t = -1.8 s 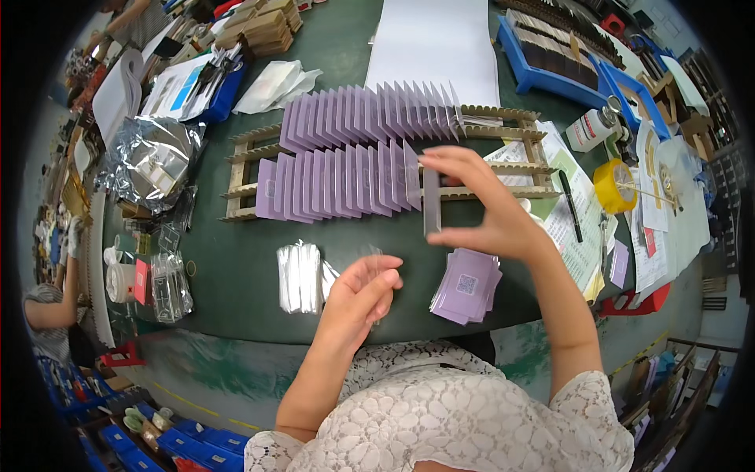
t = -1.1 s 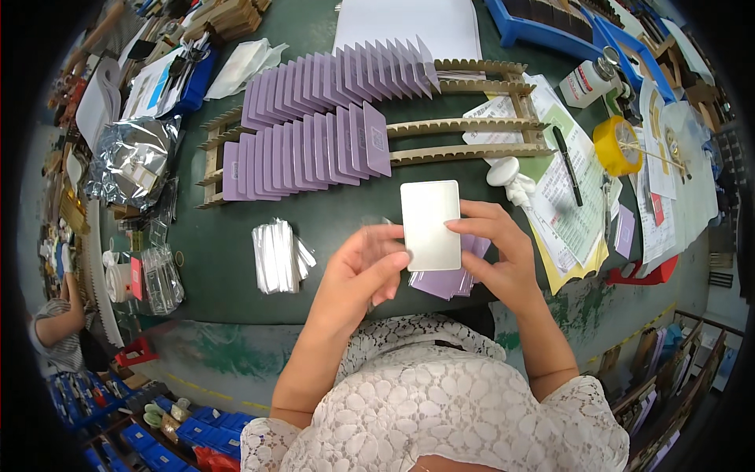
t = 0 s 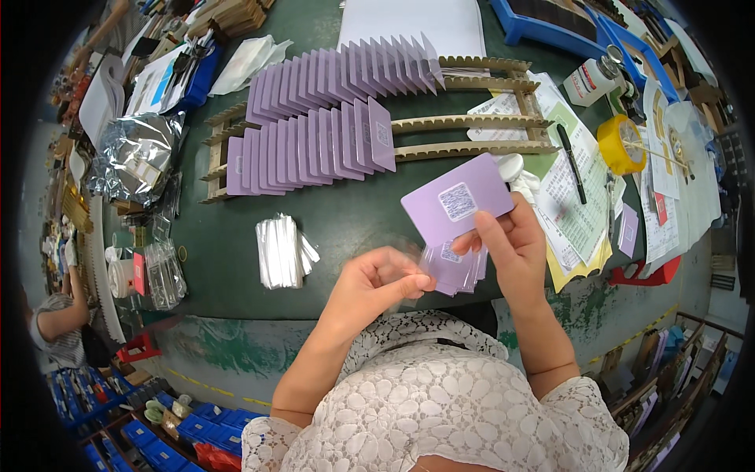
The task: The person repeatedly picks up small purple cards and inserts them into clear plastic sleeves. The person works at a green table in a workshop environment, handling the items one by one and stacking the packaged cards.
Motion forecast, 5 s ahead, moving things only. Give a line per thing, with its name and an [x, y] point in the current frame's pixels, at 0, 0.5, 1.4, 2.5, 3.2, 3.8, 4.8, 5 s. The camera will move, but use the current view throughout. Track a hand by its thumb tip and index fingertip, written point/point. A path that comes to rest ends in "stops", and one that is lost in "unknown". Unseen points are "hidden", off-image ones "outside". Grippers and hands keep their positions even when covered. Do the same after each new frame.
purple QR card: [458, 201] [468, 198] [451, 278] [451, 278] [451, 278] [451, 278] hidden hidden
purple QR card: [381, 135] [381, 135] [381, 135] [432, 218] [449, 213] [441, 221] [441, 271] [441, 271]
clear plastic sleeve: [399, 267] [398, 262] [372, 249] [378, 250] [398, 273] [403, 274] hidden hidden
left hand: [420, 278]/[417, 277] [414, 266]/[418, 263] [384, 226]/[400, 226] [397, 248]/[403, 236] [413, 266]/[421, 269] [412, 264]/[419, 264] [297, 257]/[283, 257] [285, 253]/[280, 256]
right hand: [480, 217]/[475, 210] [489, 218]/[485, 208] [481, 241]/[475, 202] [459, 243]/[450, 203] [460, 237]/[452, 224] [453, 243]/[449, 238] [482, 231]/[477, 205] [471, 233]/[465, 206]

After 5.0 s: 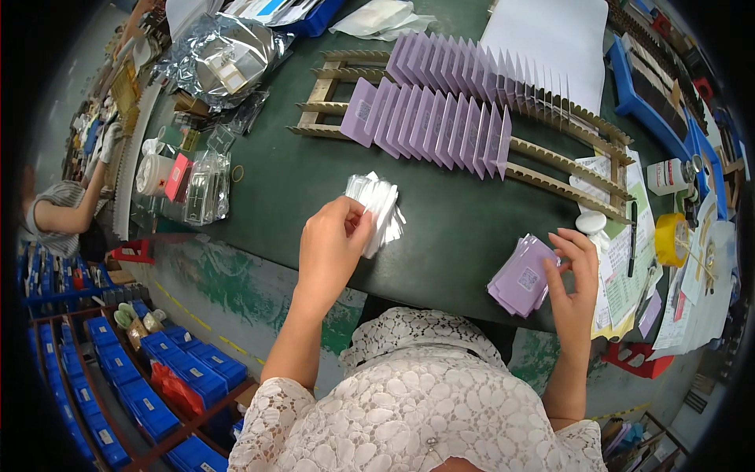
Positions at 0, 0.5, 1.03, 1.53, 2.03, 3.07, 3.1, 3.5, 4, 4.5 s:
purple QR card: [505, 142] [505, 142] [505, 142] [527, 232] [521, 243] [536, 252] [535, 252] [528, 264] [549, 284] [549, 284]
purple QR card: hidden hidden hidden [494, 139] [494, 139] [494, 139] [494, 139] [494, 139] [494, 139] [512, 204]
bunch of clear plastic sleeves: [373, 210] [476, 258] [422, 232] [452, 244] [469, 255] [462, 263] [462, 263] [463, 255] [447, 238] [436, 233]
left hand: [366, 215]/[359, 216] [450, 237]/[459, 246] [433, 214]/[449, 216] [475, 242]/[480, 240] [495, 259]/[491, 256] [493, 273]/[490, 267] [491, 270]/[488, 264] [488, 263]/[482, 256] [469, 232]/[471, 219] [463, 230]/[471, 225]
right hand: [550, 264]/[555, 239] [497, 266]/[503, 256] [496, 227]/[504, 168] [512, 287]/[543, 207] [533, 279]/[553, 229] [541, 267]/[534, 255] [538, 266]/[532, 254] [525, 282]/[529, 241] [542, 237]/[561, 185] [510, 251]/[525, 175]

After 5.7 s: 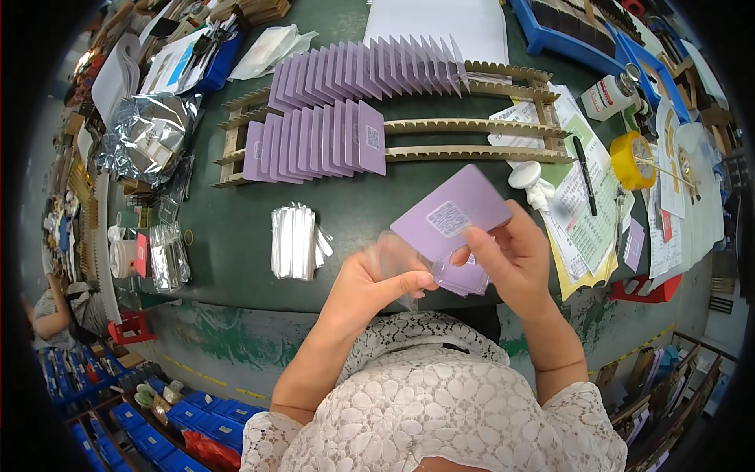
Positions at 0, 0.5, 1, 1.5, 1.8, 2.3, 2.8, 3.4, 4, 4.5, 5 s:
purple QR card: [449, 216] [435, 234] [464, 255] [464, 255] [464, 255] [464, 255] [464, 255] [464, 255] [464, 255] hidden hidden
purple QR card: [372, 137] [372, 137] [372, 137] [386, 178] [422, 223] [434, 221] [437, 224] [449, 218] [430, 249] [463, 260] [463, 260]
purple QR card: hidden hidden hidden [359, 136] [359, 136] [359, 136] [359, 136] [359, 136] [359, 136] [359, 136] [392, 186]
bunch of clear plastic sleeves: [394, 264] [382, 253] [366, 237] [346, 247] [370, 249] [360, 244] [361, 243] [391, 269] [384, 248] [362, 236] [343, 236]
left hand: [426, 274]/[419, 266] [414, 258]/[400, 250] [387, 227]/[390, 220] [361, 232]/[374, 224] [399, 244]/[399, 233] [370, 225]/[379, 215] [377, 233]/[384, 231] [418, 270]/[419, 270] [409, 253]/[405, 247] [380, 222]/[385, 217] [365, 227]/[375, 218]
right hand: [470, 236]/[469, 226] [457, 246]/[450, 201] [483, 221]/[483, 171] [396, 226]/[376, 139] [446, 264]/[433, 200] [457, 254]/[450, 209] [457, 248]/[458, 213] [465, 230]/[457, 219] [459, 248]/[445, 217] [458, 212]/[457, 162] [403, 241]/[386, 160]

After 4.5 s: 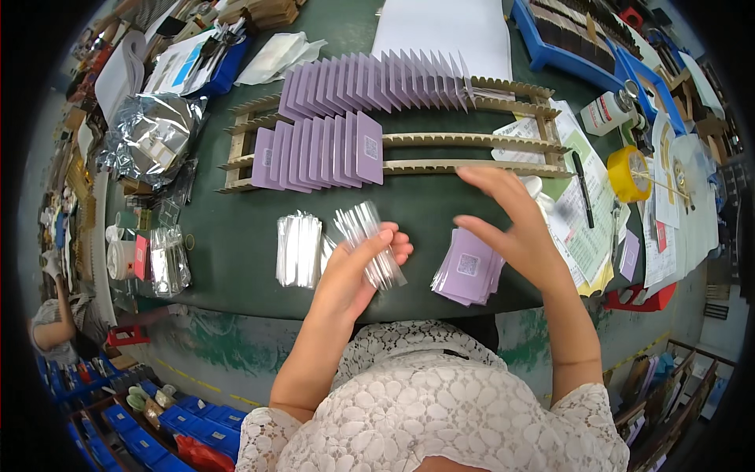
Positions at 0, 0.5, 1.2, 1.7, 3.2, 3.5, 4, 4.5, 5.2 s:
purple QR card: [369, 146] [404, 198] [437, 232] [469, 224] [471, 265] stops
purple QR card: hidden [361, 146] [361, 146] [361, 146] [361, 146] [360, 148] [435, 230] [452, 235] [456, 230]
bunch of clear plastic sleeves: [369, 245] [352, 245] [387, 254] [388, 259] [363, 240] [356, 247] [379, 250] [370, 253] [403, 273]
left hand: [388, 232]/[393, 227] [375, 237]/[383, 228] [415, 263]/[415, 246] [411, 265]/[412, 262] [395, 240]/[398, 228] [377, 245]/[386, 240] [411, 264]/[406, 243] [399, 253]/[409, 234] [428, 284]/[429, 277]
right hand: [466, 224]/[466, 176] [413, 251]/[402, 173] [468, 252]/[455, 224] [482, 241]/[477, 229] [480, 241]/[478, 198] [366, 182]/[348, 117] [457, 267]/[455, 213] [473, 257]/[472, 220] [464, 255]/[461, 241]

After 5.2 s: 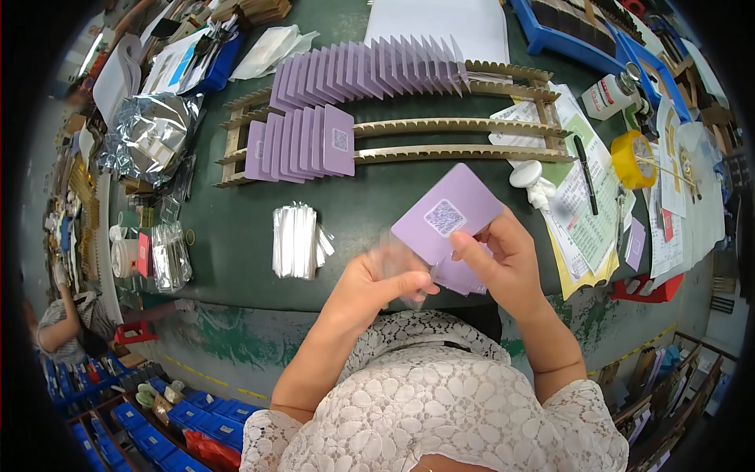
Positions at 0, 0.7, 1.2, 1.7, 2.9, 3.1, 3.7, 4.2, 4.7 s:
purple QR card: [445, 216] [434, 268] [453, 269] stops
purple QR card: [339, 139] [339, 139] [339, 139] [408, 221] [469, 205] [446, 230] [450, 225] [455, 228] [441, 234]
bunch of clear plastic sleeves: [396, 262] [404, 242] [341, 250] [355, 243] [386, 259] [378, 251] [377, 250] [371, 247] [388, 250]
left hand: [421, 273]/[423, 265] [429, 255]/[428, 243] [354, 241]/[367, 234] [383, 244]/[390, 235] [418, 273]/[406, 265] [417, 269]/[412, 257] [413, 262]/[410, 252] [410, 261]/[402, 244] [425, 263]/[413, 253]
right hand: [457, 243]/[455, 228] [464, 267]/[453, 228] [351, 182]/[330, 109] [425, 261]/[414, 195] [483, 229]/[474, 227] [464, 250]/[463, 255] [467, 251]/[463, 252] [466, 257]/[463, 251] [452, 275]/[443, 233]

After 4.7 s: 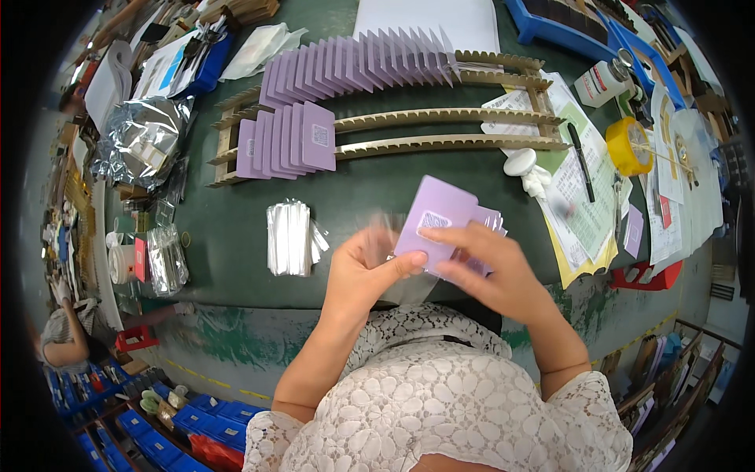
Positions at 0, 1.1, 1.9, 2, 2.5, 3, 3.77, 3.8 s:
purple QR card: [435, 225] [454, 266] stops
purple QR card: [319, 136] [320, 136] [315, 186] [318, 183] [379, 247] [415, 235] [478, 221] [478, 221]
bunch of clear plastic sleeves: [382, 243] [325, 235] [302, 231] [293, 227] [325, 243] [336, 234] [382, 254] [382, 254]
left hand: [420, 255]/[408, 246] [338, 229]/[348, 222] [328, 226]/[323, 216] [322, 228]/[317, 218] [335, 244]/[356, 243] [363, 239]/[370, 234] [410, 267]/[410, 265] [412, 268]/[412, 267]
right hand: [448, 266]/[438, 224] [330, 171]/[300, 110] [347, 184]/[333, 152] [334, 176]/[329, 146] [430, 252]/[430, 246] [480, 225]/[482, 186] [466, 273]/[473, 180] [467, 272]/[474, 179]

